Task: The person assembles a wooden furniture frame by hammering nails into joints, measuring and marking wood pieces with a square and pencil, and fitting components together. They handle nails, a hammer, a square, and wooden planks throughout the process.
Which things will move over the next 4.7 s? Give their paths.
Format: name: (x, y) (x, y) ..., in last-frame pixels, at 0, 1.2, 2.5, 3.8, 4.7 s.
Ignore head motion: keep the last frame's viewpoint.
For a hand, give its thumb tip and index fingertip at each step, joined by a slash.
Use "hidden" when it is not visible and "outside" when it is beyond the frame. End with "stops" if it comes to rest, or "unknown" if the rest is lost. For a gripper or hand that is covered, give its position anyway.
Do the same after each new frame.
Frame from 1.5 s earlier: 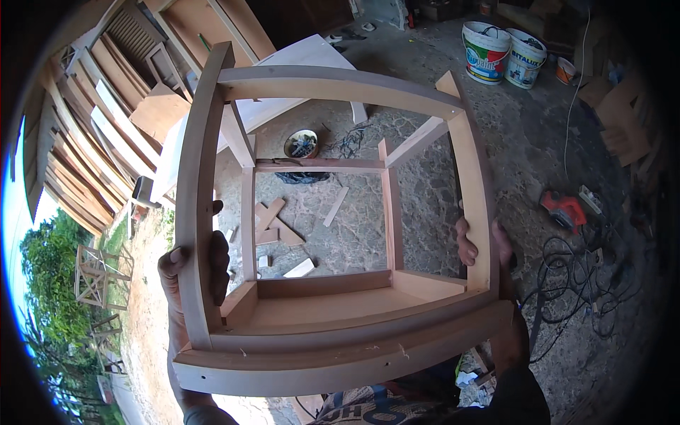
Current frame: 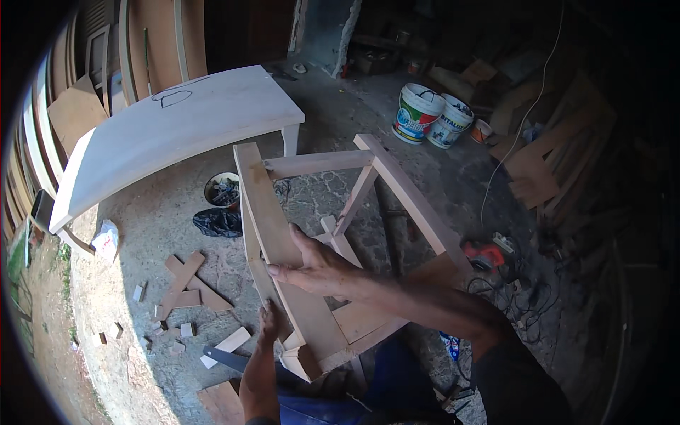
wooden furniture frame: (345, 266) (334, 274) (336, 257) stops
left hand: (268, 301)/(280, 305) (255, 350)/(227, 318) (367, 310)/(339, 270) (369, 293)/(339, 260) (583, 305)/(588, 292)
right hand: (269, 271)/(294, 225) (301, 333)/(295, 292) (390, 374)/(389, 365) (445, 393)/(446, 387) (475, 407)/(484, 404)

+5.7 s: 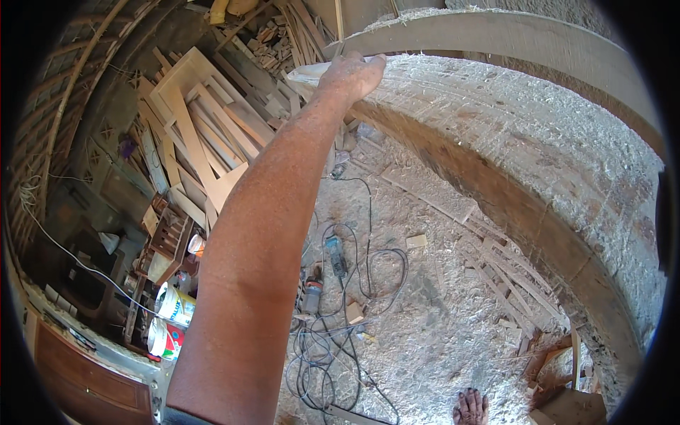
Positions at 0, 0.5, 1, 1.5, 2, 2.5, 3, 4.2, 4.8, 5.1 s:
long pale wooden plank: (319, 69) (302, 156) (297, 378) outside outside outside outside hidden hidden hidden
left hand: (383, 61)/(360, 61) (294, 251)/(297, 238) outside unknown
right hand: (457, 409)/(462, 393) (459, 408)/(466, 391) (442, 397)/(450, 380) outside outside outside outside outside unknown

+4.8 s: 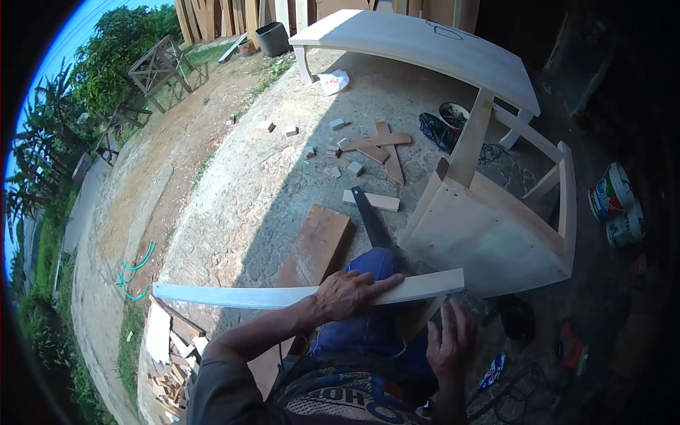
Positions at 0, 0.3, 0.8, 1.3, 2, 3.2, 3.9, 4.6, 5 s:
long pale wooden plank: (303, 296) (319, 247) (405, 140) (381, 141) (351, 239) (448, 322) (458, 343) (439, 345) (439, 349)
metal try square: (479, 414) (479, 414) (479, 414) (479, 414) (479, 414) (477, 415) (537, 424) (533, 265) (549, 272)
green pencil: outside outside outside outside outside hidden hidden hidden (534, 380)
left hand: (372, 307)/(397, 275) (404, 297)/(417, 277) (428, 230)/(414, 186) (409, 196)/(410, 172) (390, 299)/(412, 251) (492, 321)/(505, 285) (508, 344)/(526, 315) (512, 332)/(521, 318) (513, 330)/(521, 316)
right hand: (438, 323)/(450, 303) (446, 316)/(456, 287) (450, 304)/(479, 286) (426, 286)/(453, 272) (391, 309)/(416, 289) (432, 421)/outside outside (513, 361)/(532, 358) (506, 342)/(505, 341)

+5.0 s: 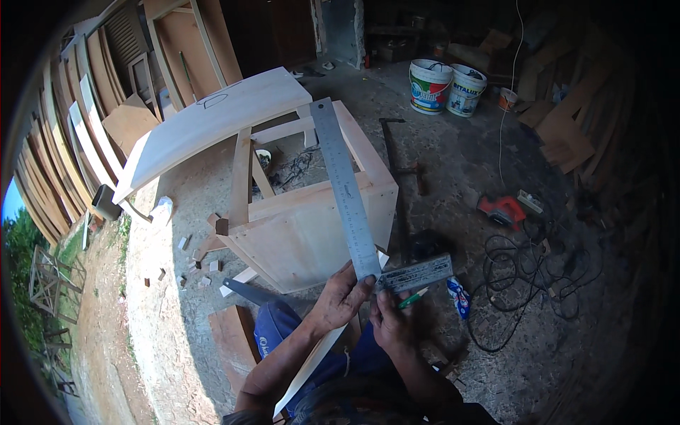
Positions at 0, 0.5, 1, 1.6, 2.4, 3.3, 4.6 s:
long pale wooden plank: (324, 345) (322, 342) (320, 338) (302, 336) (304, 338) (310, 329) (322, 341)
metal try square: (353, 212) (344, 209) (337, 205) (309, 198) (309, 196) (320, 210) (295, 247)
green pencil: (411, 300) (405, 295) (399, 292) (394, 302) (390, 283) (379, 274) hidden
left hand: (371, 278)/(376, 260) (368, 276)/(371, 268) (362, 273)/(363, 262) (335, 261)/(336, 265) (340, 265)/(342, 259) (344, 280)/(350, 263) (375, 286)/(374, 271)
right hand: (382, 290)/(383, 290) (375, 290)/(378, 293) (370, 286)/(374, 296) (405, 291)/(394, 270) (362, 273)/(364, 262) (374, 285)/(369, 266) (373, 308)/(366, 281)

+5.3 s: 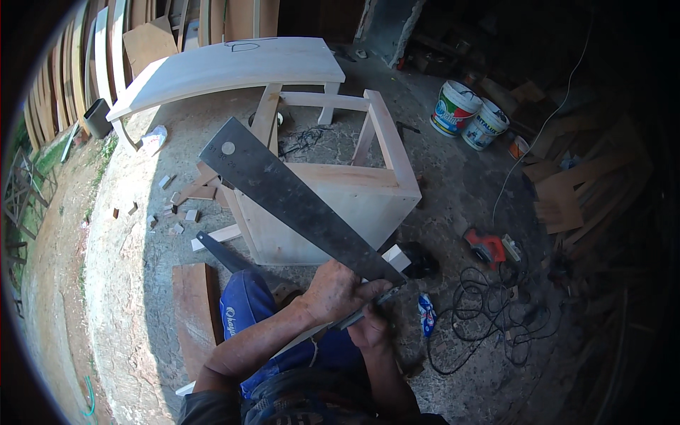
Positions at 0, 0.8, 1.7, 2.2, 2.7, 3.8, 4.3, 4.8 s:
long pale wooden plank: (306, 335) (307, 333) (316, 319) (312, 317) (284, 265) (187, 271) (185, 274) (179, 272)
metal try square: (313, 218) (315, 219) (306, 220) (313, 212) (471, 342) hidden hidden hidden
green pencil: hidden hidden (416, 280) (412, 300) hidden hidden hidden hidden
hand saw: (232, 258) (232, 258) (232, 258) (232, 258) (232, 258) (232, 258) (237, 267) (231, 277)
left hand: (382, 289)/(383, 271) (380, 288)/(385, 270) (372, 278)/(378, 267) (377, 271)/(381, 257) (291, 274)/(282, 256) (191, 277)/(184, 273) (189, 279)/(179, 274) (185, 278)/(178, 274)
right hand: (370, 304)/(364, 280) (369, 304)/(359, 279) (393, 278)/(398, 270) (410, 278)/(396, 268) (451, 361)/(450, 356) (343, 305)/(345, 292) (299, 315)/(295, 307) (284, 312)/(280, 295)

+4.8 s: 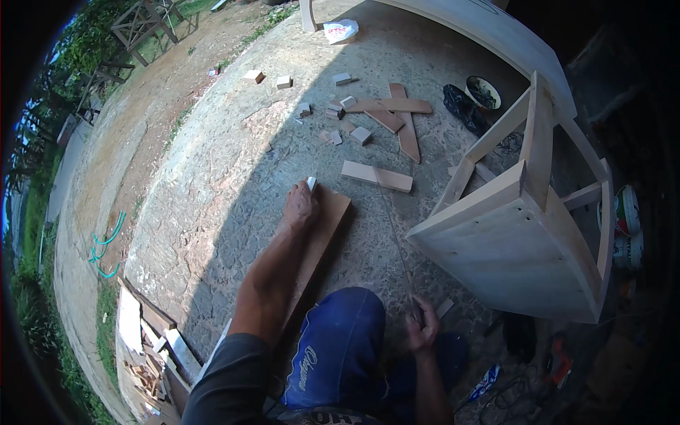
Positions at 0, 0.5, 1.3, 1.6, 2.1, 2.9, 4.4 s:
hand saw: (404, 266) (349, 232) (344, 231) (343, 232) (342, 230) (346, 242) (328, 213)
left hand: (314, 196)/(307, 186) (310, 176)/(306, 184) (312, 177)/(308, 184) (312, 177)/(307, 183) (313, 177)/(307, 185) (316, 177)/(307, 185) (313, 200)/(307, 191)
right hand: (408, 317)/(416, 297) (378, 305)/(394, 280) (379, 303)/(392, 276) (380, 302)/(391, 276) (379, 300)/(389, 273) (387, 319)/(399, 294) (359, 278)/(372, 252)

